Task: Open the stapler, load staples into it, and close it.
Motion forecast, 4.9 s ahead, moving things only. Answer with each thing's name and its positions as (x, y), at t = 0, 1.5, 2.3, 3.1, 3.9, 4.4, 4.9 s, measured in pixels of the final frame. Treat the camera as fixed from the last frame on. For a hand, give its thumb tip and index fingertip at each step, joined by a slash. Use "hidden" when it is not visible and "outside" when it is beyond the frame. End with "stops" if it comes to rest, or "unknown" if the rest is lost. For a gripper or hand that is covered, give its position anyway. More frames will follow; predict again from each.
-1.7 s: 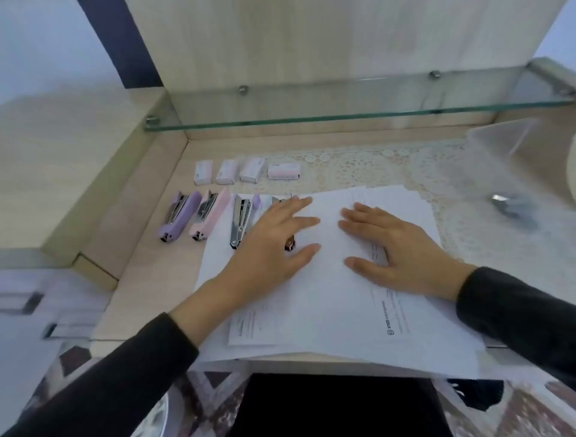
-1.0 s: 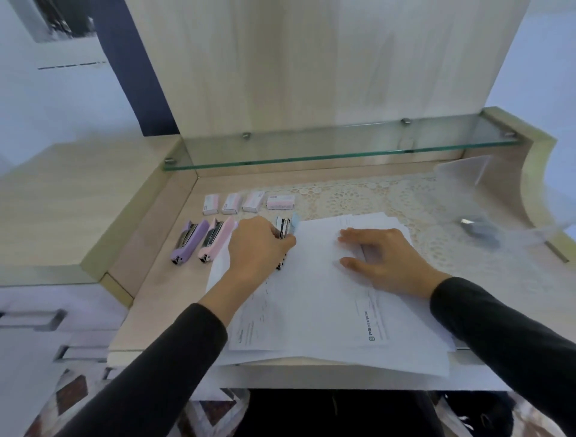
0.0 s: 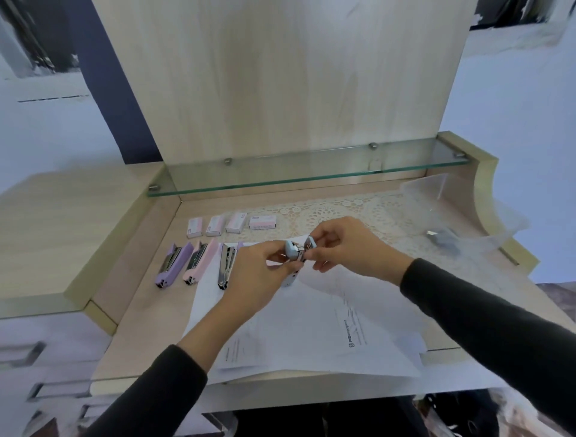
light blue stapler: (296, 259) (296, 259) (289, 274) (304, 273) (295, 271) (288, 272) (286, 272)
left hand: (299, 260)/(300, 246) (289, 241)/(289, 233) (272, 276)/(272, 260) (297, 274)/(325, 266) (304, 266)/(309, 260) (283, 277)/(282, 270) (280, 280)/(281, 269)
right hand: (302, 254)/(304, 247) (320, 256)/(317, 249) (329, 273)/(323, 259) (327, 275)/(329, 268) (327, 277)/(333, 273) (332, 276)/(330, 267) (328, 277)/(322, 274)

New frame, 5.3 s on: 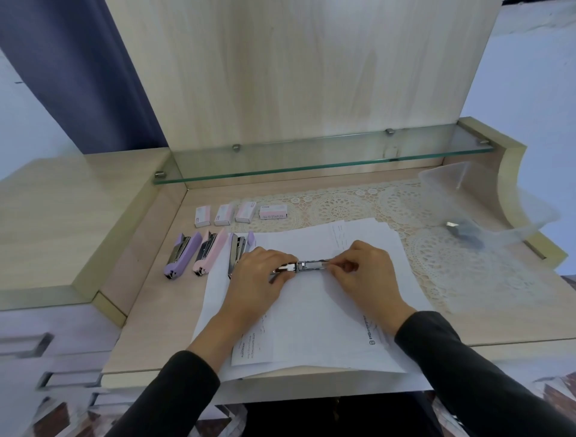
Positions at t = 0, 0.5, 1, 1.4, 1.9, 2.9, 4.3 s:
small pink staple box: (274, 211) (274, 211) (274, 211) (274, 211) (274, 211) (274, 211) (285, 221)
short strip of staples: hidden hidden (324, 264) (356, 241) (470, 168) hidden hidden
left hand: (294, 270)/(295, 259) (290, 270)/(293, 259) (290, 270)/(293, 259) (295, 266)/(295, 260) (294, 266)/(293, 261) (294, 250)/(296, 253) (285, 226)/(286, 206)
right hand: (329, 263)/(327, 263) (317, 261)/(317, 264) (323, 260)/(327, 264) (363, 242)/(366, 246) (472, 170)/(469, 164) (386, 212)/(382, 209) (287, 229)/(288, 212)

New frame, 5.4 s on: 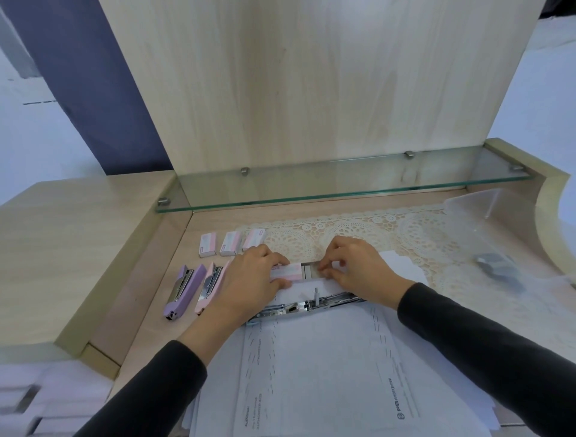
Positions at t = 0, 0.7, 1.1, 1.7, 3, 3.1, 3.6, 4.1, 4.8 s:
light blue stapler: (306, 306) (306, 306) (306, 306) (306, 306) (306, 306) (306, 306) (306, 306) (313, 303) (320, 317)
small pink staple box: (289, 272) (290, 271) (290, 273) (292, 272) (298, 267) (292, 260) (287, 259) stops
strip of staples: hidden hidden (316, 266) (324, 251) (326, 266) (329, 267) (333, 272) (361, 271) (357, 310)
left hand: (293, 274)/(289, 253) (292, 276)/(288, 255) (292, 274)/(289, 253) (292, 274)/(289, 253) (300, 270)/(297, 250) (295, 263)/(293, 243) (291, 262)/(290, 248) (315, 301)/(313, 280) (306, 329)/(307, 317)
right hand: (320, 266)/(314, 265) (320, 269)/(304, 260) (306, 275)/(308, 266) (320, 255)/(313, 251) (331, 257)/(317, 254) (333, 260)/(325, 254) (338, 266)/(343, 273) (368, 271)/(361, 269) (355, 308)/(350, 303)

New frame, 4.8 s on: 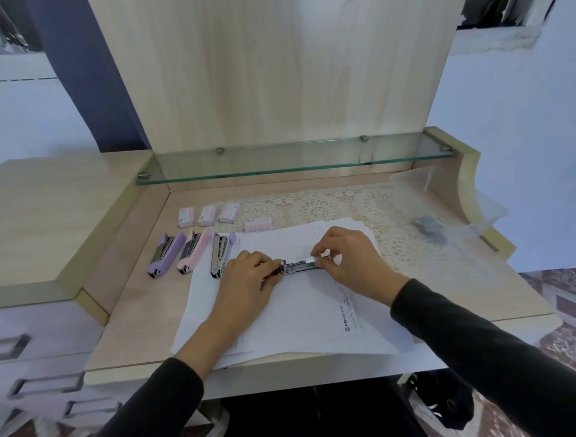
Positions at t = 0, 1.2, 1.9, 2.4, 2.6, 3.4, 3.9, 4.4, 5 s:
light blue stapler: (288, 268) (287, 269) (289, 269) (289, 269) (290, 269) (291, 268) (293, 269) (274, 271) (295, 282)
strip of staples: (318, 259) (302, 264) (300, 267) hidden hidden hidden hidden hidden hidden
left hand: (276, 278)/(277, 270) (279, 270)/(280, 265) (280, 270)/(280, 265) (281, 270)/(282, 264) (282, 270)/(283, 264) (280, 272)/(300, 263) (280, 274)/(296, 264) (241, 274)/(245, 258) (278, 271)/(281, 246)
right hand: (316, 258)/(312, 254) (308, 263)/(303, 260) (309, 274)/(301, 271) (327, 268)/(323, 266) (328, 265)/(325, 265) (323, 266)/(317, 260) (321, 269)/(316, 261) (318, 268)/(318, 261) (283, 276)/(279, 255)

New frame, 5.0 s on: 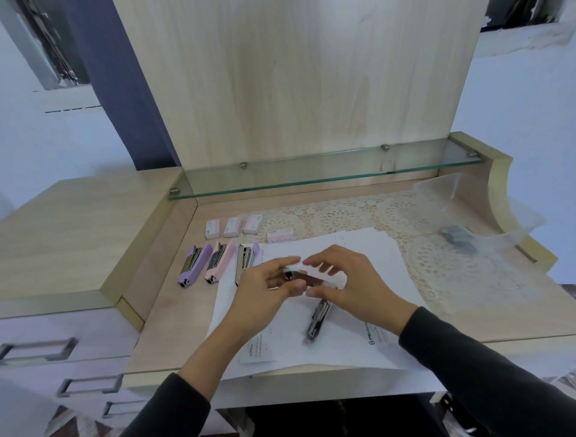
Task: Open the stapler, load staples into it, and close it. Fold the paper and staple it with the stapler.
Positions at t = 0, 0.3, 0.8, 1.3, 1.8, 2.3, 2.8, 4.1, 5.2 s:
light blue stapler: (317, 293) (321, 293) (320, 299) (320, 293) (319, 292) (334, 252) (413, 248) (418, 265) (418, 265)
printed white paper sheet: (311, 304) (311, 304) (311, 304) (311, 304) (311, 304) (311, 304) (311, 304) (316, 305) (290, 303)
left hand: (301, 282)/(303, 258) (287, 275)/(291, 267) (300, 286)/(307, 277) (306, 305)/(301, 269) (311, 302)/(306, 273) (309, 313)/(301, 270) (325, 262)/(320, 248) (364, 254)/(359, 251) (323, 233)/(308, 221)
right hand: (305, 287)/(301, 267) (342, 286)/(304, 270) (310, 294)/(307, 268) (315, 306)/(315, 280) (317, 297)/(318, 286) (322, 260)/(326, 248) (387, 228)/(396, 246) (360, 291)/(380, 288) (323, 277)/(313, 264)

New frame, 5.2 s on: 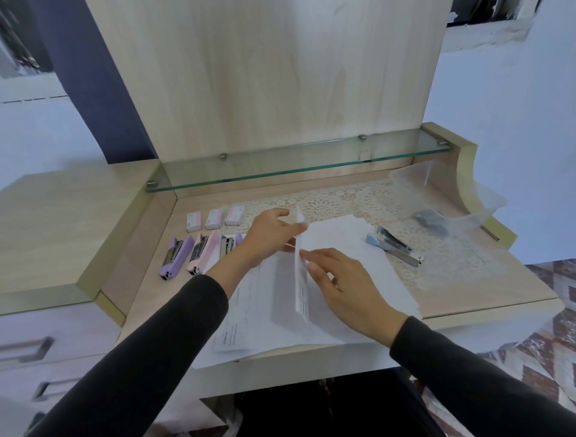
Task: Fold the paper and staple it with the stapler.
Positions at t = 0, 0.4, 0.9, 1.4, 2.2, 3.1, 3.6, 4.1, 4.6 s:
printed white paper sheet: (275, 288) (267, 291) (268, 293) (269, 292) (272, 295) (264, 289) (297, 282) (304, 288) (306, 288)
left hand: (305, 221)/(290, 209) (282, 249)/(277, 222) (287, 260)/(290, 238) (293, 255)/(304, 238) (310, 266)/(303, 230) (271, 276)/(267, 245) (258, 265)/(253, 244) (316, 233)/(311, 213) (307, 218)/(306, 215)
right hand: (305, 260)/(295, 249) (288, 294)/(280, 269) (297, 299)/(285, 271) (318, 320)/(293, 284) (325, 356)/(293, 332) (291, 275)/(300, 274) (331, 268)/(335, 262) (330, 264)/(325, 245) (334, 260)/(333, 245)

